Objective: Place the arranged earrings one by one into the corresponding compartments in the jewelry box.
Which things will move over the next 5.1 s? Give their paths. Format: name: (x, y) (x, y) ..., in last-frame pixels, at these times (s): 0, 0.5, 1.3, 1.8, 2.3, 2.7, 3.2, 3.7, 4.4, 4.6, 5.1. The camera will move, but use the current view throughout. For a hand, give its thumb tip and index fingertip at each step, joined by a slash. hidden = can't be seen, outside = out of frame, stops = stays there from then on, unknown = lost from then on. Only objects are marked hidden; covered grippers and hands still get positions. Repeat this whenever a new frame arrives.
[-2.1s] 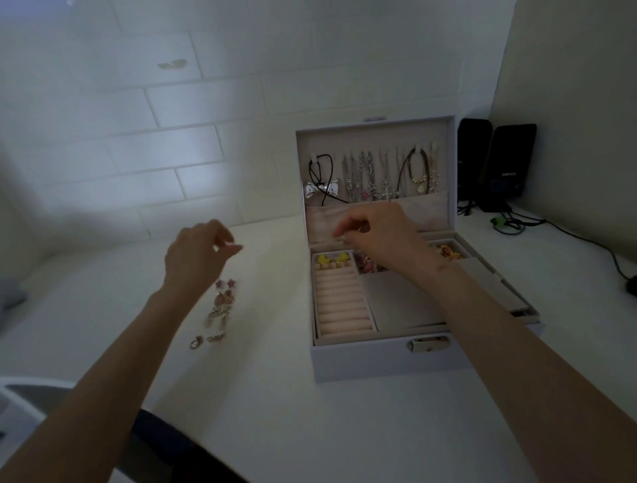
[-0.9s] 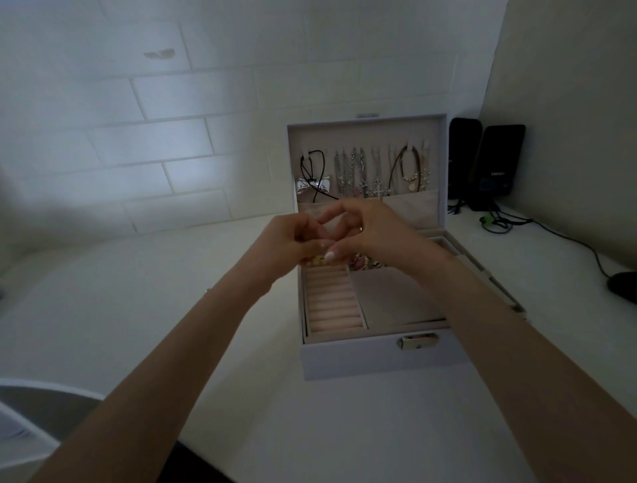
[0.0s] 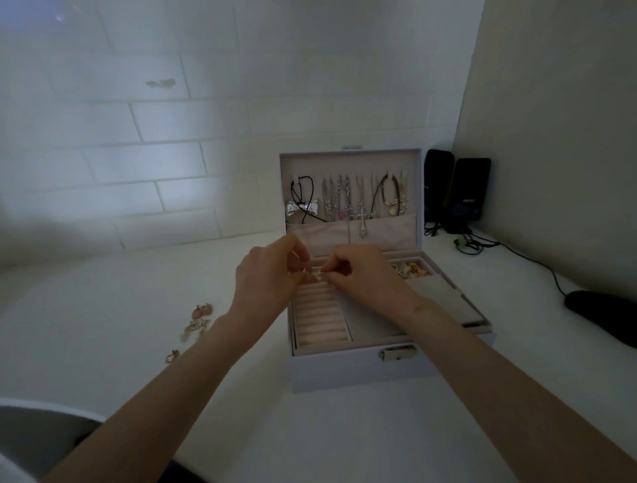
small pink star earring: (315, 275) (308, 282) hidden hidden (308, 289) stops
small pink star earring: (321, 275) (318, 282) (318, 286) stops
pink and gold drop earring: (207, 310) (207, 310) (207, 310) (207, 310) (207, 310) (207, 310) (207, 309) (240, 283) (335, 285) (335, 282) (326, 289)
pink and gold drop earring: (197, 312) (197, 312) (197, 312) (197, 312) (197, 312) (197, 312) (192, 312) (211, 277) (292, 279) (315, 280) (306, 268)
left hand: (314, 276)/(307, 262) (304, 281)/(300, 266) (297, 284)/(310, 273) (309, 287)/(312, 277) (273, 258)/(274, 244) (189, 298)/(177, 298) (203, 312)/(199, 306) (219, 272)/(219, 260) (321, 288)/(316, 283) (316, 281)/(315, 277) (309, 271)/(305, 267)
right hand: (326, 275)/(323, 274) (324, 282)/(326, 283) (318, 285)/(330, 285) (318, 281)/(324, 282) (316, 257)/(327, 266) (199, 296)/(195, 285) (215, 300)/(214, 295) (242, 280)/(246, 278) (339, 288)/(335, 283) (335, 285)/(333, 280) (325, 293)/(322, 286)

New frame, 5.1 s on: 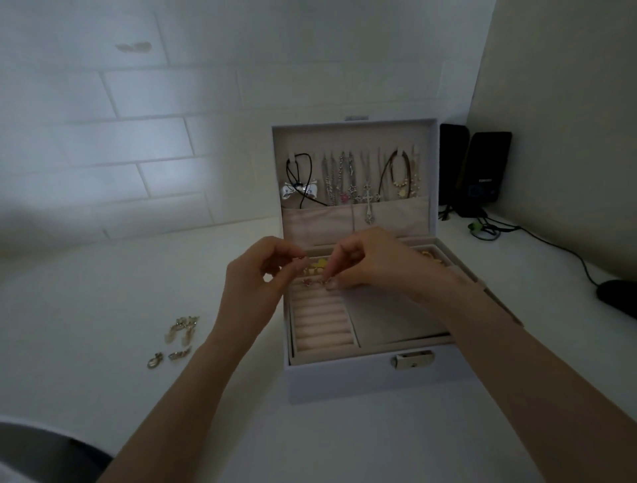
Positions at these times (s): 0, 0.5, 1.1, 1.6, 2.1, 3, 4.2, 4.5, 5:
pink and gold drop earring: (327, 284) (326, 290) (318, 290) (316, 292) (320, 291) (322, 291) (330, 280) (323, 279) (314, 272)
left hand: (308, 263)/(304, 258) (296, 257)/(294, 253) (297, 257)/(295, 255) (298, 260)/(295, 257) (301, 261)/(298, 260) (300, 262)/(298, 261) (315, 276)/(315, 276) (321, 284)/(316, 281) (310, 276)/(308, 275)
right hand: (327, 288)/(323, 279) (323, 299)/(314, 286) (313, 292)/(305, 284) (311, 285)/(314, 283) (319, 301)/(305, 282) (318, 295)/(317, 291) (331, 289)/(322, 278) (326, 286)/(318, 273) (314, 278)/(309, 267)

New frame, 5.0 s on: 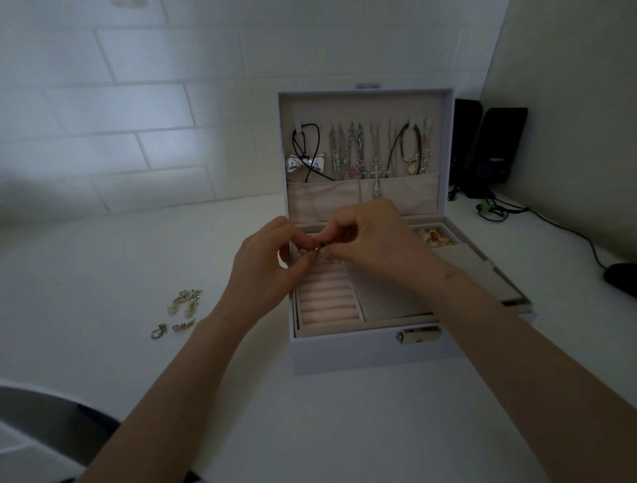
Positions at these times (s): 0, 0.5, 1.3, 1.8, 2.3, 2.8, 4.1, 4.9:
pink and gold drop earring: (320, 247) (317, 249) (318, 252) (318, 253) (318, 256) (318, 248) (341, 270) hidden
right hand: (319, 253)/(314, 241) (317, 256)/(318, 250) (321, 255)/(317, 250) (319, 257)/(317, 251) (318, 258)/(315, 251) (319, 248)/(313, 243) (338, 254)/(332, 250) (338, 249)/(345, 243)

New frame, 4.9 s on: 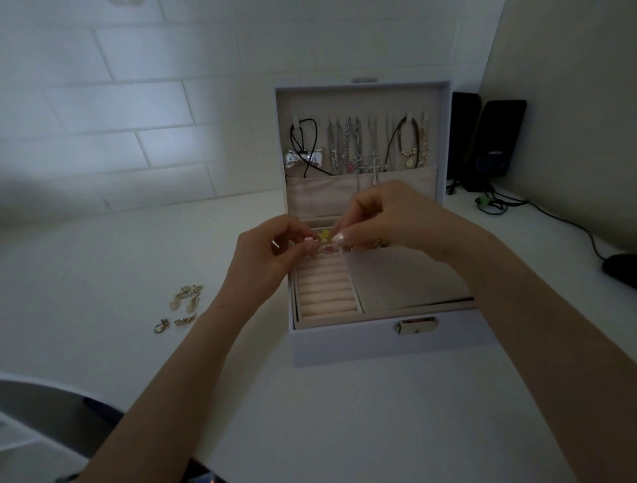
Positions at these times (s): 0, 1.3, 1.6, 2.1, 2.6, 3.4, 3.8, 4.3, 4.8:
pink and gold drop earring: (313, 240) (311, 235) (310, 234) (308, 231) (308, 229) (311, 234) (307, 229) (307, 224) (302, 221)
left hand: (316, 242)/(316, 239) (314, 236)/(314, 234) (312, 234)/(310, 233) (307, 231)/(309, 227) (307, 230)/(311, 223) (311, 230)/(311, 231) (302, 226)/(308, 224) (301, 223)/(309, 221) (300, 227)/(298, 222)
right hand: (336, 242)/(343, 237) (323, 261)/(313, 255) (315, 264)/(319, 249) (325, 267)/(314, 260) (329, 269)/(318, 261) (302, 254)/(310, 245) (298, 250)/(314, 235) (307, 228)/(317, 225) (307, 223)/(306, 214)

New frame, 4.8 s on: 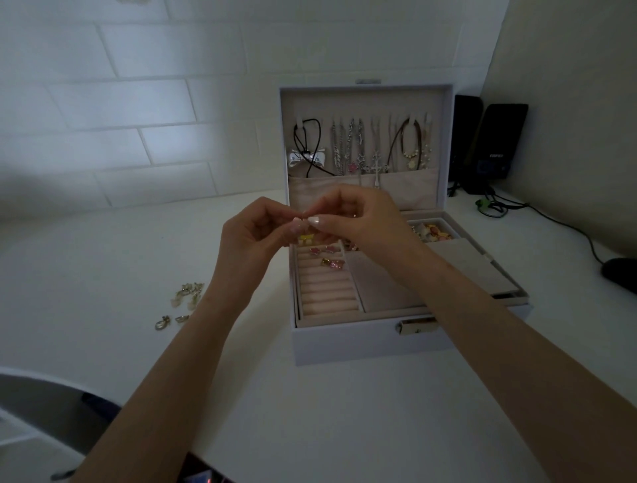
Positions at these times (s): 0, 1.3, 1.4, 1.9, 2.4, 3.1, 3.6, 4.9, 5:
pink and gold drop earring: (305, 220) (307, 237) (307, 238) (308, 240) (313, 246) (311, 255) (307, 262) (321, 264) (320, 264)
left hand: (303, 226)/(301, 221) (314, 243)/(309, 241) (316, 245)/(309, 242) (315, 247)/(308, 247) (317, 243)/(307, 241) (309, 252)/(303, 250) (291, 254)/(307, 261) (287, 246)/(313, 253) (294, 253)/(313, 264)
right hand: (310, 222)/(309, 214) (311, 238)/(308, 228) (310, 239)/(308, 230) (311, 243)/(309, 234) (317, 252)/(312, 237) (308, 258)/(312, 253) (307, 264)/(314, 262) (331, 263)/(317, 255) (329, 264)/(317, 259)

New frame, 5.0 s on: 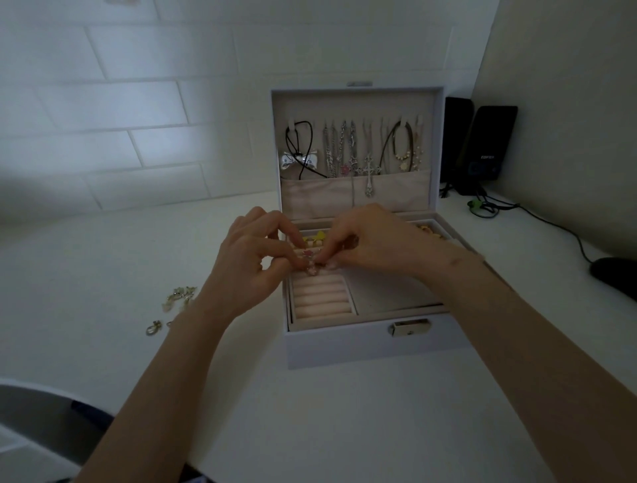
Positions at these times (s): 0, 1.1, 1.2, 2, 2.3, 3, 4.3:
small sparkly metal earring: (179, 291) (179, 291) (179, 291) (178, 289) (174, 288) (174, 269) (305, 284)
small sparkly metal earring: (190, 290) hidden hidden (190, 288) (190, 286) (191, 266) (331, 280)
left hand: (287, 256)/(306, 267) (295, 252)/(291, 235) (244, 234)/(243, 220) (183, 282)/(178, 280) (175, 284)/(177, 279) (175, 260)/(176, 259) (305, 275)/(314, 270)
right hand: (322, 266)/(309, 261) (321, 247)/(307, 240) (304, 238)/(292, 236) (197, 276)/(187, 275) (193, 272)/(191, 268) (195, 262)/(194, 255) (327, 280)/(322, 278)

